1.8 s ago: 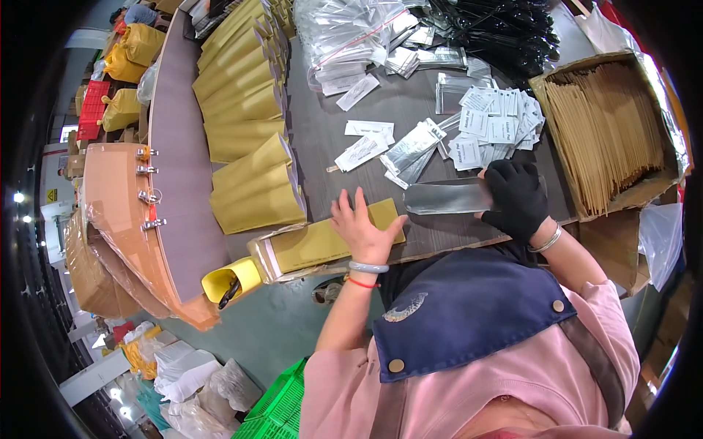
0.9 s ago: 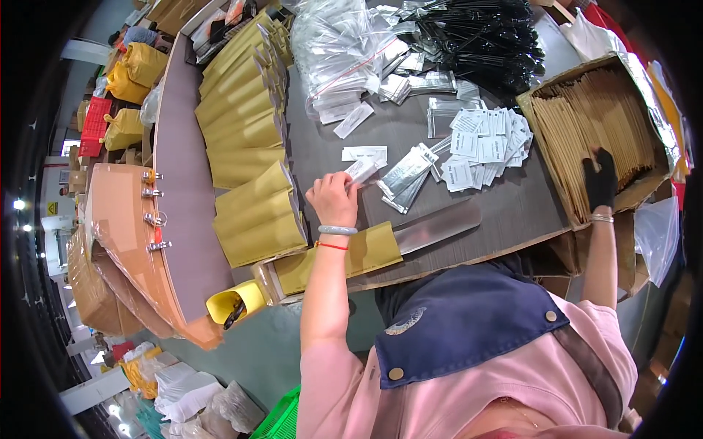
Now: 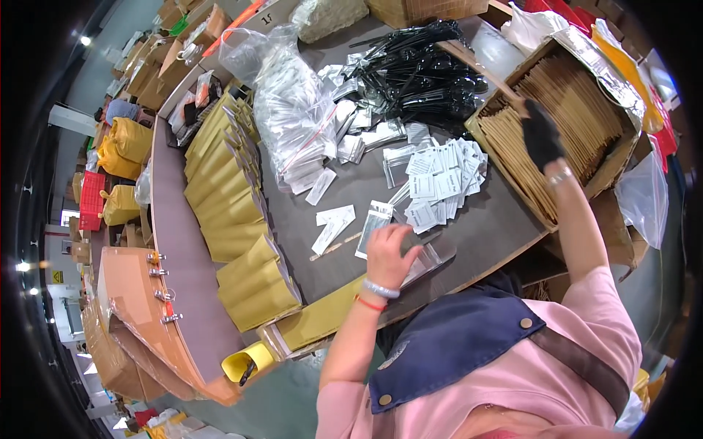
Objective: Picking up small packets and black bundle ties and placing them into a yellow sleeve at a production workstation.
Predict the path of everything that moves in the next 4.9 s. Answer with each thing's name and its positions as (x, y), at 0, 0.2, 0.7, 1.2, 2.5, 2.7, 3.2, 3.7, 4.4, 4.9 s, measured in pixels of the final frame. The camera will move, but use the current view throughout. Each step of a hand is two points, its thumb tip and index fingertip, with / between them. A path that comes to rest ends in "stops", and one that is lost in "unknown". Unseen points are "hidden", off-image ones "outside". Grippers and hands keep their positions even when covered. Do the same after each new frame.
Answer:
curved metal guide blade: (417, 267) (417, 267) (417, 267) (417, 267) (421, 267) (423, 269) (439, 252) (402, 276) (409, 276) (409, 276)
yellow sleeve: (333, 312) (333, 312) (333, 312) (333, 312) (344, 305) (344, 311) (264, 309) stops
pair of wooden sticks: (488, 75) (446, 61) (449, 49) (478, 141) hidden hidden hidden hidden hidden hidden
small white packet: (327, 236) (327, 236) (327, 236) (327, 236) (327, 236) (327, 236) (327, 236) (327, 236) (321, 217) (371, 235)
white printed label: hidden hidden (413, 223) (411, 264) hidden hidden hidden hidden hidden hidden
left hand: (418, 252)/(410, 233) (425, 232)/(417, 204) (405, 217)/(401, 215) (403, 257)/(402, 256) (406, 290)/(411, 260) (403, 287)/(413, 271) (369, 287)/(335, 268) (385, 282)/(335, 265) (318, 233)/(310, 231) (377, 245)/(352, 232)
right hand: (522, 113)/(522, 101) (465, 87)/(474, 77) (473, 86)/(487, 81) (490, 199)/(490, 181) (422, 283)/(414, 266) (431, 280)/(423, 253) (450, 269)/(443, 236) (409, 294)/(401, 263) (552, 165)/(555, 161) (563, 155)/(564, 146)

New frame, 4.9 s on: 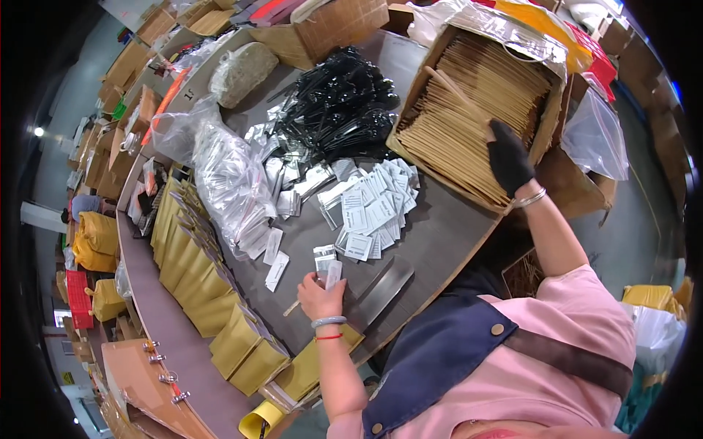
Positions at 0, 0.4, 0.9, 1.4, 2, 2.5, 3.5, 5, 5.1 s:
yellow sleeve: (312, 363) (312, 363) (312, 363) (312, 363) (312, 363) (312, 363) (324, 347) (262, 374) (262, 374)
pair of wooden sticks: (464, 101) (420, 176) (342, 101) (346, 129) (392, 198) (377, 262) hidden hidden hidden
small white packet: (333, 274) (321, 274) (381, 301) (381, 301) (381, 301) (381, 301) hidden hidden hidden
clear silver pouch: (324, 263) (322, 268) (385, 293) (385, 293) (385, 293) (385, 293) hidden hidden hidden
white printed label: hidden hidden hidden (361, 212) (390, 293) (390, 293) hidden hidden hidden
black bundle tie: hidden hidden hidden hidden (394, 270) (378, 293) hidden hidden hidden
left hand: (341, 282)/(314, 277) (329, 283)/(313, 280) (367, 272)/(352, 256) (358, 225)/(343, 222) (376, 321)/(368, 312) (386, 329)/(373, 313) (379, 311)/(377, 286) (275, 276)/(274, 277) (278, 272)/(279, 275)
right hand: (489, 134)/(487, 125) (432, 212)/(429, 209) (375, 122)/(374, 99) (385, 114)/(374, 106) (409, 260)/(401, 258) (403, 268)/(403, 261) (392, 292)/(376, 273) (481, 140)/(484, 125) (497, 133)/(500, 119)

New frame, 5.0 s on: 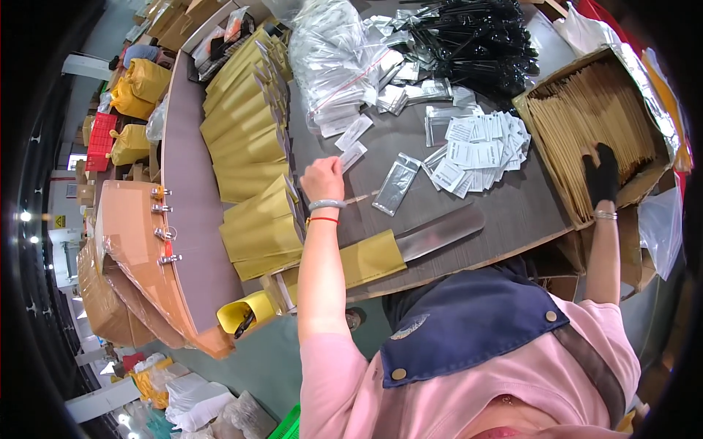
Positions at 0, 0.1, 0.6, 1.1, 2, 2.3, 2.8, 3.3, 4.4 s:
curved metal guide blade: (426, 238) (426, 238) (426, 238) (426, 238) (426, 238) (426, 238) (426, 238) (426, 238) (443, 232)
pair of wooden sticks: hidden hidden hidden (499, 46) (460, 165) (436, 228) (435, 237) (447, 232) hidden
small white packet: (350, 157) (354, 154) (396, 182) (431, 236) (431, 236) (431, 236) hidden hidden hidden
clear silver pouch: (397, 183) (397, 183) (404, 177) (442, 231) (442, 231) (442, 231) (432, 225) hidden hidden
white printed label: hidden hidden hidden (451, 180) (446, 231) (446, 231) hidden hidden hidden
black bundle tie: hidden hidden hidden hidden (450, 215) (449, 223) (447, 237) (451, 218) hidden
left hand: (338, 163)/(336, 164) (346, 160)/(344, 164) (402, 192)/(386, 184) (455, 188)/(439, 165) (426, 266)/(432, 242) (412, 272)/(409, 246) (418, 258)/(408, 224) (422, 258)/(410, 223) (422, 250)/(438, 219)
right hand: (587, 153)/(594, 144) (598, 158)/(605, 150) (605, 153)/(609, 148) (521, 80)/(527, 66) (482, 196)/(482, 193) (480, 223)/(470, 210) (468, 230)/(460, 219) (492, 209)/(489, 203) (448, 240)/(447, 212)

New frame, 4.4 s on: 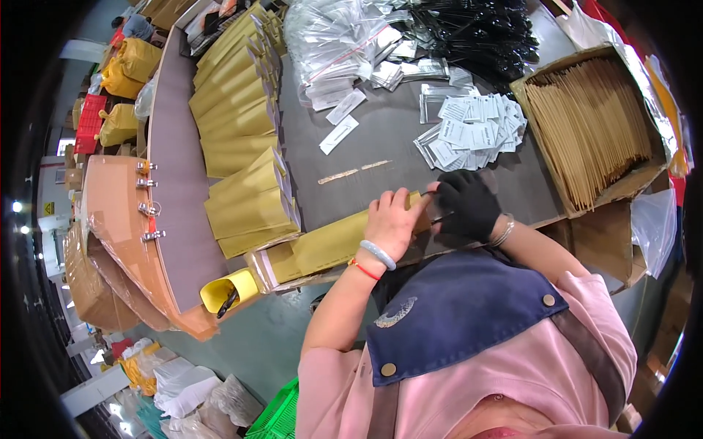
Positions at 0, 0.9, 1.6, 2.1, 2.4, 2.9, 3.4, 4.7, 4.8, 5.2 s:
curved metal guide blade: (433, 211) (449, 208) (422, 215) stops
yellow sleeve: (348, 236) (259, 240) stops
yellow sleeve: hidden (322, 241) (322, 241) (322, 241) (322, 241) (322, 241) (322, 241) (322, 241) (323, 244) (342, 237)
pair of wooden sticks: hidden hidden hidden hidden hidden (553, 55) (473, 47) (421, 195) (428, 212) (429, 217)
small white packet: (338, 135) (338, 135) (353, 131) (421, 123) (383, 149) (387, 149) (428, 211) (424, 220) (424, 220) hidden
stack of clear silver pouches: (436, 102) (436, 102) (436, 102) (426, 103) (384, 125) stops
left hand: (410, 230)/(427, 197) (390, 228)/(349, 205) (342, 138)/(340, 135) (411, 127)/(412, 113) (371, 154)/(368, 143) (377, 152)/(371, 138) (409, 228)/(405, 204) (402, 254)/(402, 228) (392, 249)/(380, 213) (413, 237)/(409, 199)
right hand: (437, 219)/(437, 190) (460, 223)/(457, 187) (578, 143)/(587, 134) (589, 144)/(593, 140) (600, 140)/(606, 140) (565, 102)/(567, 90) (505, 65)/(507, 56) (457, 200)/(450, 180) (472, 204)/(462, 188) (452, 211)/(448, 204)

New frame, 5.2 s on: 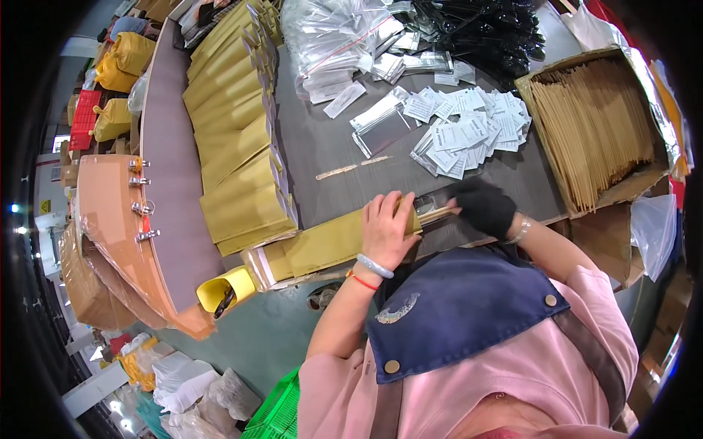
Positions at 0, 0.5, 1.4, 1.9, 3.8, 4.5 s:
curved metal guide blade: (431, 210) (437, 212) (413, 219) (421, 216) stops
yellow sleeve: (343, 237) (348, 237) (256, 239) stops
pair of wooden sticks: hidden hidden hidden hidden (502, 44) (465, 160)
small white packet: (345, 99) (345, 99) (345, 99) (344, 103) (430, 209) (429, 216)
left hand: (414, 235)/(411, 197) (412, 231)/(427, 210) (390, 223)/(346, 195) (335, 114)/(329, 109) (416, 218)/(417, 197) (413, 247)/(417, 227)
right hand: (454, 210)/(450, 203) (445, 226)/(442, 191) (423, 236)/(418, 199) (553, 139)/(561, 122) (535, 53)/(528, 38) (478, 190)/(472, 186)

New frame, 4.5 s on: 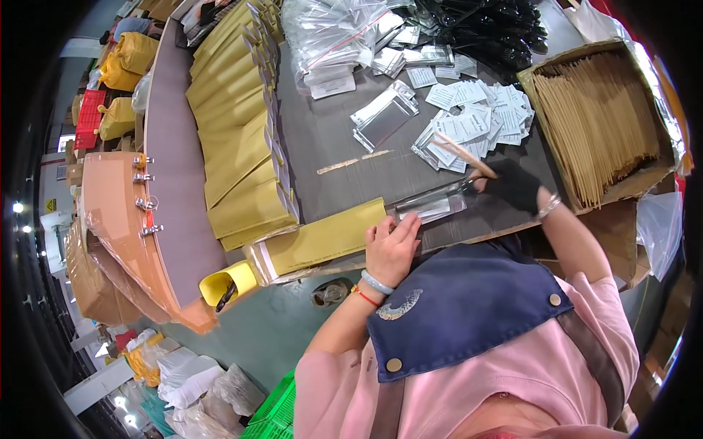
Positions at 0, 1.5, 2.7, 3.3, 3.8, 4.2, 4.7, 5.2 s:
curved metal guide blade: (423, 209) (457, 190) (421, 210) stops
pair of wooden sticks: hidden hidden hidden hidden hidden (508, 25) (442, 9) (471, 71)
small white packet: hidden hidden hidden (341, 97) (400, 125) (391, 130) (434, 207) (434, 207)
bunch of small white packets: (333, 86) (333, 86) (341, 102) (344, 119) stops
white printed label: hidden hidden hidden hidden hidden hidden (439, 142) (423, 174)
left hand: (414, 242)/(418, 222) (367, 211)/(336, 184) (361, 131)/(352, 110) (329, 109)/(327, 112) (394, 139)/(381, 125) (390, 150)/(374, 140) (445, 161)/(439, 132) (422, 192)/(412, 165)
right hand: (478, 185)/(473, 181) (472, 208)/(474, 168) (479, 178)/(479, 151) (608, 137)/(616, 131) (613, 141)/(619, 136) (541, 62)/(543, 52) (485, 10)/outside (509, 58)/(502, 46)

